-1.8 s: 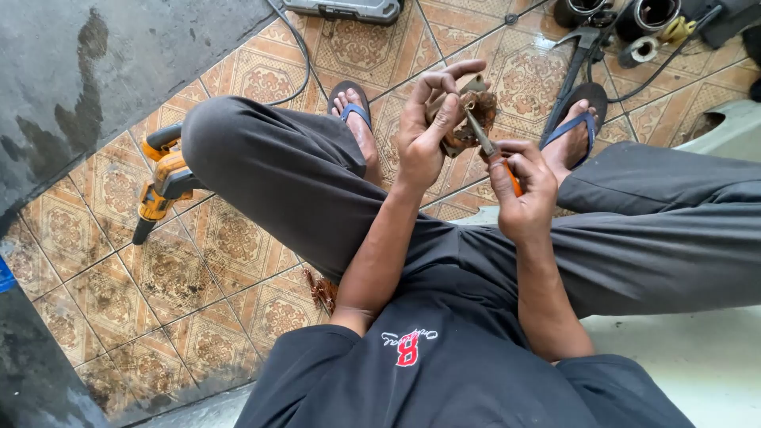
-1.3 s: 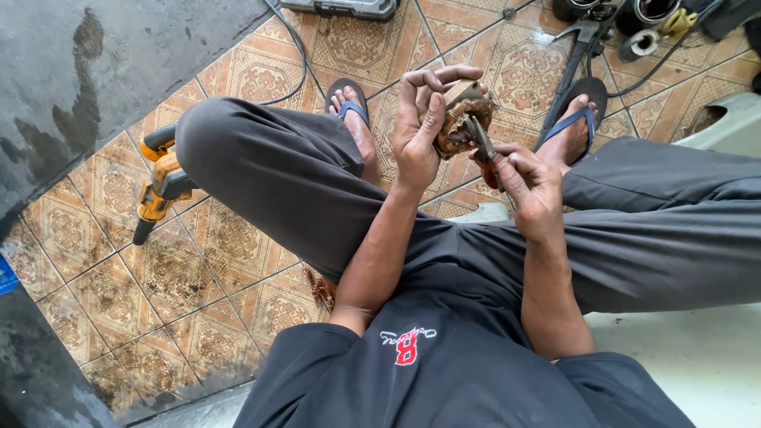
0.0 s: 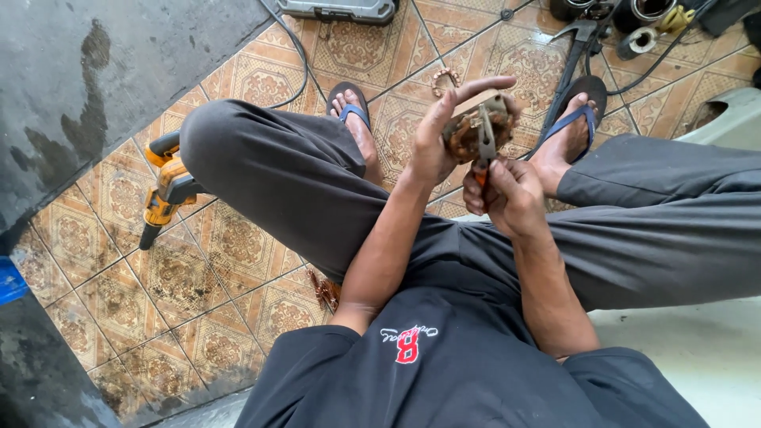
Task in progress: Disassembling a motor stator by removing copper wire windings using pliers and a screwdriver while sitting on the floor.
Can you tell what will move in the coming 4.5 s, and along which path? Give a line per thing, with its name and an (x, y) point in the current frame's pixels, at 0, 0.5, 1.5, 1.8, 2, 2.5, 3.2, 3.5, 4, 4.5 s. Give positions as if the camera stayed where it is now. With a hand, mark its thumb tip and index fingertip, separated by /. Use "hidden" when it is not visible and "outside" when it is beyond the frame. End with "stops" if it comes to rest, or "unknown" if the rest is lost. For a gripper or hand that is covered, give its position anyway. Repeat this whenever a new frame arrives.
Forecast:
motor stator with copper windings: (478, 127) (372, 85) (398, 105) (409, 102) (414, 103) (442, 93) (448, 91) (461, 88) (364, 87) (410, 97)
orange-handled needle-nose pliers: (485, 152) (747, 216) (446, 156) (455, 154) (457, 154) (474, 151) (480, 146) (481, 142) (720, 191) (474, 115)
left hand: (451, 93)/(507, 78) (359, 76)/(357, 60) (398, 108)/(394, 72) (414, 111)/(408, 73) (419, 111)/(414, 73) (434, 95)/(449, 56) (445, 93)/(452, 57) (448, 79)/(466, 51) (349, 75)/(347, 74) (383, 79)/(409, 52)
right hand: (495, 164)/(482, 174) outside/(749, 194) (450, 170)/(441, 174) (455, 165)/(445, 167) (460, 162)/(449, 167) (486, 161)/(467, 167) (493, 151)/(475, 156) (493, 154)/(476, 158) outside/(698, 167) (490, 120)/(471, 123)

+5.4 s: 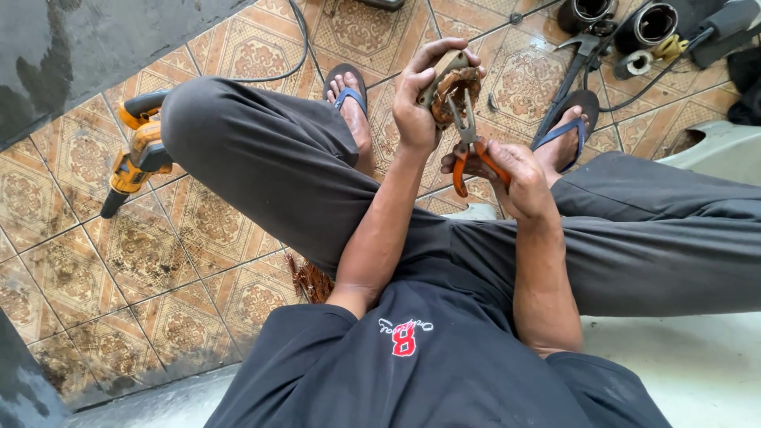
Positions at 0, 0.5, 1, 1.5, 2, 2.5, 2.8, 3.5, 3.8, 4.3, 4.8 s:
motor stator with copper windings: (452, 93) (458, 96) (453, 99) (428, 83) (442, 94) (452, 99) (449, 118) (450, 128) (453, 124) (449, 123) (462, 116)
orange-handled needle-nose pliers: (468, 143) (472, 140) (487, 135) (505, 137) (500, 133) (488, 139) (504, 147) (540, 144) (534, 144) (536, 150) (533, 136)
left hand: (430, 75)/(460, 41) (439, 82)/(472, 50) (434, 67)/(475, 51) (402, 61)/(434, 34) (423, 87)/(452, 46) (443, 112)/(466, 64) (441, 112)/(476, 78) (439, 97)/(485, 91) (443, 100)/(482, 92) (432, 92)/(482, 77) (442, 87)/(483, 65)
right hand: (495, 142)/(466, 151) (497, 141)/(470, 154) (513, 135)/(491, 157) (523, 137)/(492, 135) (522, 139)/(486, 136) (499, 152)/(479, 154) (498, 165)/(503, 154) (546, 165)/(552, 153) (537, 161)/(545, 149) (540, 169)/(538, 168) (534, 151)/(531, 149)

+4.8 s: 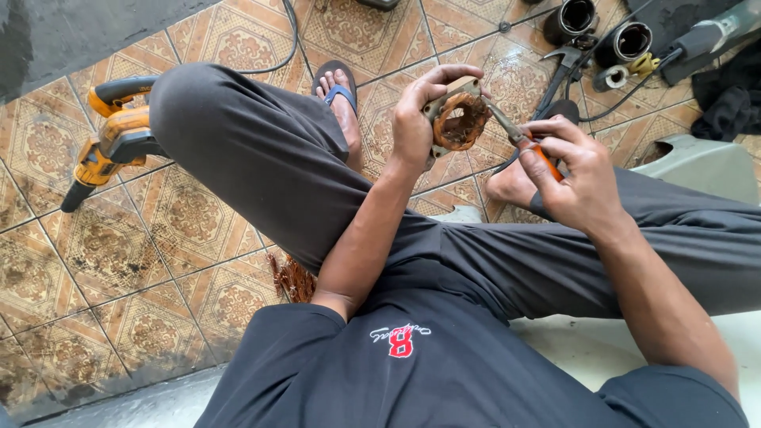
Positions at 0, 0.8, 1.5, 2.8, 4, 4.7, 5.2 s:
orange-handled needle-nose pliers: (523, 140) (524, 142) (513, 142) (598, 118) (531, 161) (521, 167) (528, 164)
left hand: (438, 90)/(478, 70) (439, 124)/(449, 76) (439, 125)/(446, 75) (421, 89)/(458, 65) (443, 114)/(477, 72) (451, 118)/(494, 80) (450, 121)/(493, 82)
right hand: (525, 155)/(521, 153) (522, 160)/(524, 142) (513, 165)/(519, 151) (618, 129)/(580, 113) (538, 188)/(538, 166) (543, 170)/(511, 177) (552, 158)/(530, 183)

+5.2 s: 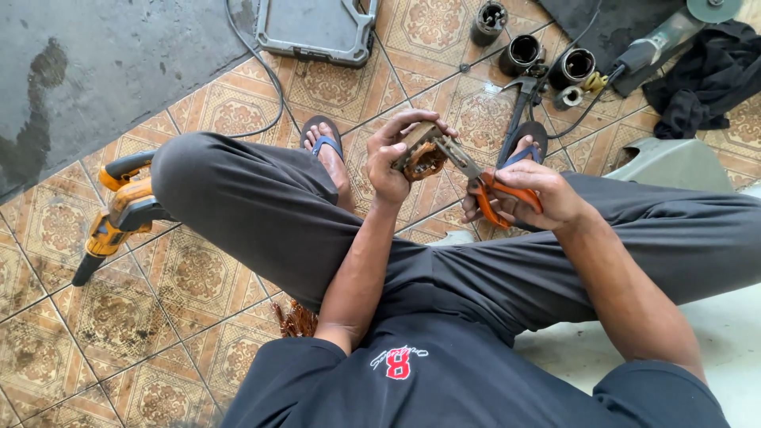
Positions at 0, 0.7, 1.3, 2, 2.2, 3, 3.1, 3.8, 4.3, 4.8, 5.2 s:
motor stator with copper windings: (421, 152) (429, 155) (450, 179) (454, 181) (455, 178) (417, 156) (418, 157) (419, 155) (393, 147) (403, 155) (407, 164)
orange-handled needle-nose pliers: (480, 180) (482, 171) (493, 172) (504, 164) (511, 151) (488, 170) (487, 172) (501, 192) (483, 160) (465, 177) (471, 182)
left hand: (403, 151)/(436, 114) (425, 142)/(433, 113) (454, 147)/(463, 135) (455, 142)/(465, 133) (442, 140)/(459, 133) (386, 126)/(404, 115) (387, 127)/(405, 116) (403, 126)/(415, 119) (372, 131)/(372, 115) (385, 147)/(377, 124) (387, 147)/(388, 117)
right hand: (499, 171)/(486, 196) (475, 198)/(481, 194) (476, 173)/(502, 186) (481, 168)/(499, 168) (485, 161)/(494, 164) (485, 186)/(489, 179) (482, 187)/(486, 179) (511, 191)/(488, 196) (488, 162)/(479, 191) (462, 196)/(466, 186) (470, 199)/(472, 185)

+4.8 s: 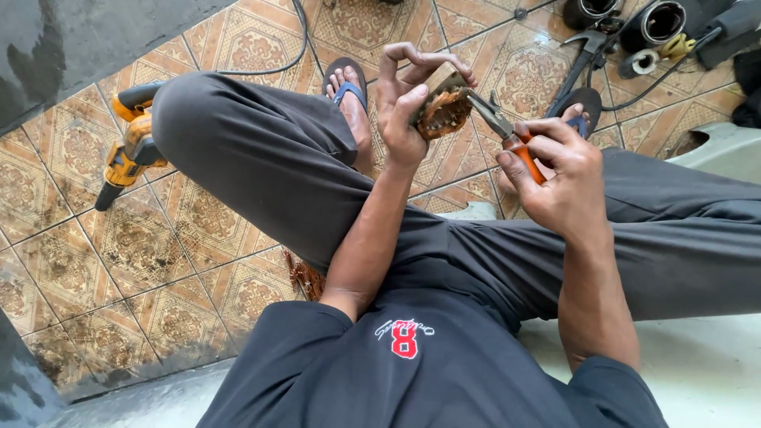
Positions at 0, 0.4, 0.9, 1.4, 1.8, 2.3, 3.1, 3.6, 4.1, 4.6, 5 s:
motor stator with copper windings: (444, 106) (446, 116) (455, 122) (471, 107) (471, 85) (477, 97) (521, 101) (554, 132) (481, 74) (476, 65) (484, 85)
orange-handled needle-nose pliers: (511, 139) (517, 145) (531, 157) (550, 153) (659, 117) (556, 93) (612, 99) (643, 109) (623, 83) (594, 93) (573, 130)
left hand: (423, 94)/(418, 62) (425, 93)/(431, 54) (437, 95)/(438, 56) (457, 64)/(451, 41) (465, 48)/(482, 18) (453, 72)/(477, 39) (520, 58)/(553, 42) (536, 93)/(602, 53) (441, 38)/(494, 38) (433, 49)/(487, 1) (433, 49)/(501, 22)
right hand: (504, 162)/(511, 150) (512, 165)/(518, 149) (530, 177)/(535, 168) (543, 165)/(558, 185) (711, 125)/(663, 106) (535, 115)/(534, 112) (551, 118)/(591, 103) (571, 143)/(593, 141) (593, 113)/(598, 152) (598, 110)/(566, 104) (598, 143)/(554, 134)

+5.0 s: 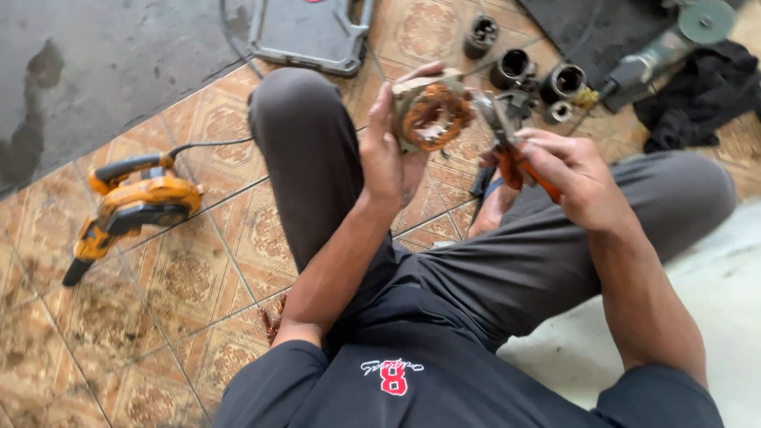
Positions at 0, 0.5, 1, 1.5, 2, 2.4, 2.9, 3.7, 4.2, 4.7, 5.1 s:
motor stator with copper windings: (430, 113) (435, 127) (429, 118) (433, 125) (430, 123) (440, 125) (433, 134) (426, 130) (427, 127) (435, 133) (452, 139)
orange-handled needle-nose pliers: (509, 147) (522, 168) (518, 157) (512, 160) (512, 162) (516, 160) (509, 164) (491, 171) (491, 161) (492, 163) (513, 159)
left hand: (387, 88)/(435, 65) (399, 92)/(450, 89) (394, 85)/(434, 84) (399, 87)/(436, 89) (399, 89)/(436, 89) (401, 89)/(443, 77) (388, 94)/(448, 90) (393, 103)/(446, 86) (397, 107)/(433, 81) (409, 116)/(446, 91) (422, 120)/(474, 98)
right hand: (529, 155)/(495, 153) (526, 175)/(542, 214) (520, 171)/(526, 209) (517, 171)/(524, 207) (516, 174)/(523, 207) (520, 172)/(522, 206) (517, 168)/(524, 207) (496, 187)/(486, 193) (485, 180)/(492, 171) (495, 180)/(489, 188) (538, 165)/(503, 176)

